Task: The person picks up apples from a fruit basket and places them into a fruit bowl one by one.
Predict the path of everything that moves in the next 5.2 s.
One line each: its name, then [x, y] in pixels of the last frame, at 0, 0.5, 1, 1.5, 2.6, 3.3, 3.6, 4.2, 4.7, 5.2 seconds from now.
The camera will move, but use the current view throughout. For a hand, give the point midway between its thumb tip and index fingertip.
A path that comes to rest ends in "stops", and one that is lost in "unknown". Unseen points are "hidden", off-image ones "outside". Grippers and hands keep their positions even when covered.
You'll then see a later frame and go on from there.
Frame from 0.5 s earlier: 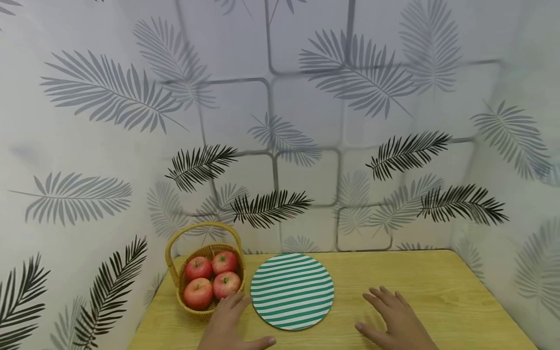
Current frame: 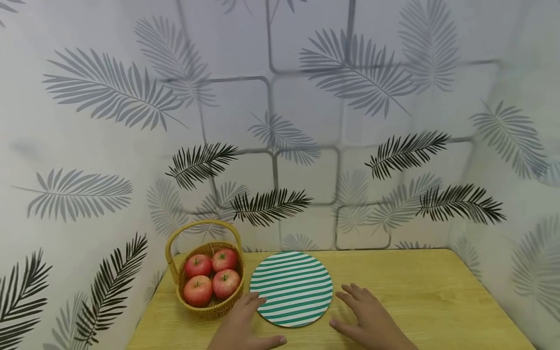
round green-and-white striped plate: [291, 290] [291, 290] [291, 290] [292, 289] [293, 289] [298, 295] [303, 297] [313, 303] [323, 307] [332, 310]
left hand: [276, 306] [287, 305] [286, 299] [287, 299] [288, 302] [294, 309] [298, 312] [304, 318] [315, 322] [323, 326]
right hand: [331, 295] [318, 293] [304, 292] [300, 297] [299, 300] [304, 306] [308, 310] [317, 316] [328, 322] [337, 326]

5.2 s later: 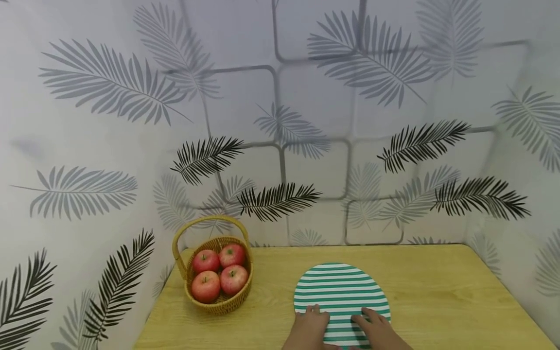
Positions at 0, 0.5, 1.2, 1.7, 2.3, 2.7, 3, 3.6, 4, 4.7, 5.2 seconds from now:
round green-and-white striped plate: [342, 308] [351, 311] [368, 317] [385, 322] [403, 326] [413, 328] [418, 330] [424, 332] stops
left hand: [333, 324] [341, 326] [357, 340] [371, 345] outside outside outside outside outside unknown
right hand: [347, 325] [355, 330] [371, 339] [385, 346] outside outside outside stops

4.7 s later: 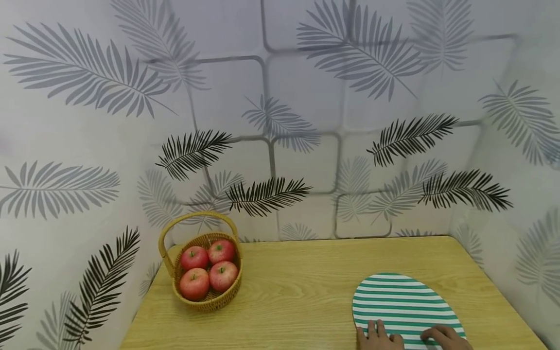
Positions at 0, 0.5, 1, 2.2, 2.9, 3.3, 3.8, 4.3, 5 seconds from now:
right hand: [411, 348] [412, 347] [411, 347] [400, 326] [379, 310] [374, 310] [364, 308] [349, 303] [332, 302]

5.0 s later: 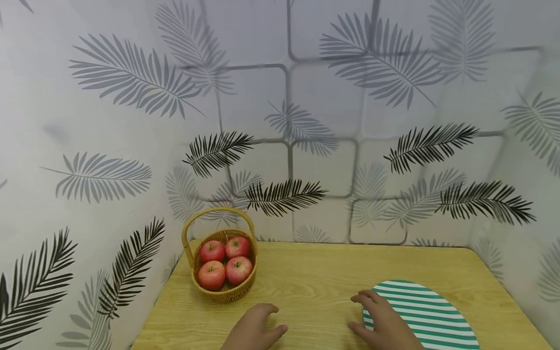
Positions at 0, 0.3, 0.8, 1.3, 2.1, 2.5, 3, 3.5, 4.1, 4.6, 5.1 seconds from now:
left hand: [285, 311] [280, 311] [269, 309] [261, 305] [250, 296] [243, 289] [231, 280] [230, 278] [226, 268] [225, 266] [221, 276]
right hand: [343, 303] [336, 302] [322, 298] [304, 295] [281, 289] [272, 283] [258, 276] [247, 270] [242, 264] [244, 262] [245, 267]

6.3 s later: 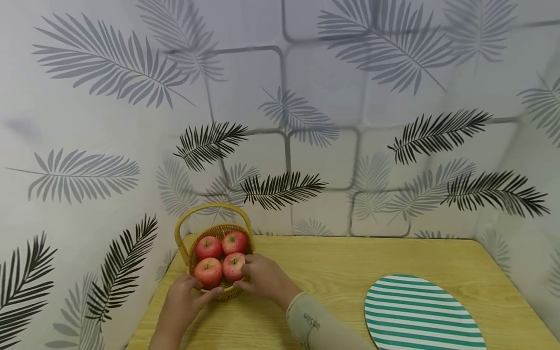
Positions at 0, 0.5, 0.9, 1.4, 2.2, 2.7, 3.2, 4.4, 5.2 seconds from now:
wicker basket of red apples: [220, 259] [222, 262] [225, 265] [233, 270] [246, 278] [257, 283] [264, 286] [283, 293] [293, 300]
left hand: [220, 283] [222, 285] [225, 288] [232, 297] [244, 304] [252, 311] [259, 315] [277, 325] [288, 330]
right hand: [246, 275] [249, 277] [252, 280] [260, 290] [274, 300] [282, 309] [288, 313] [303, 324] [318, 333]

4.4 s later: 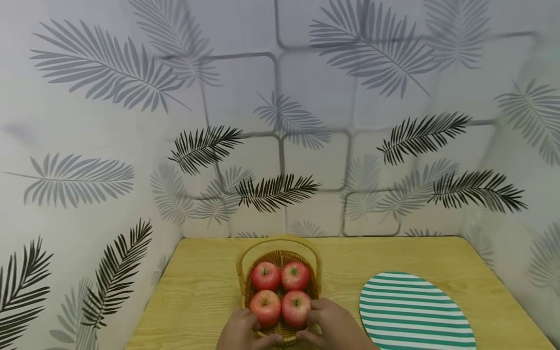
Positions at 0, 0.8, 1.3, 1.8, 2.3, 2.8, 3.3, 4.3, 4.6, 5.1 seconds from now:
wicker basket of red apples: [280, 293] [291, 299] [297, 302] [302, 305] stops
left hand: [275, 324] [286, 329] [280, 332] unknown
right hand: [300, 322] [315, 330] [318, 334] [326, 340] [329, 339] [331, 338] [328, 343] [326, 331] [323, 325] [318, 316]

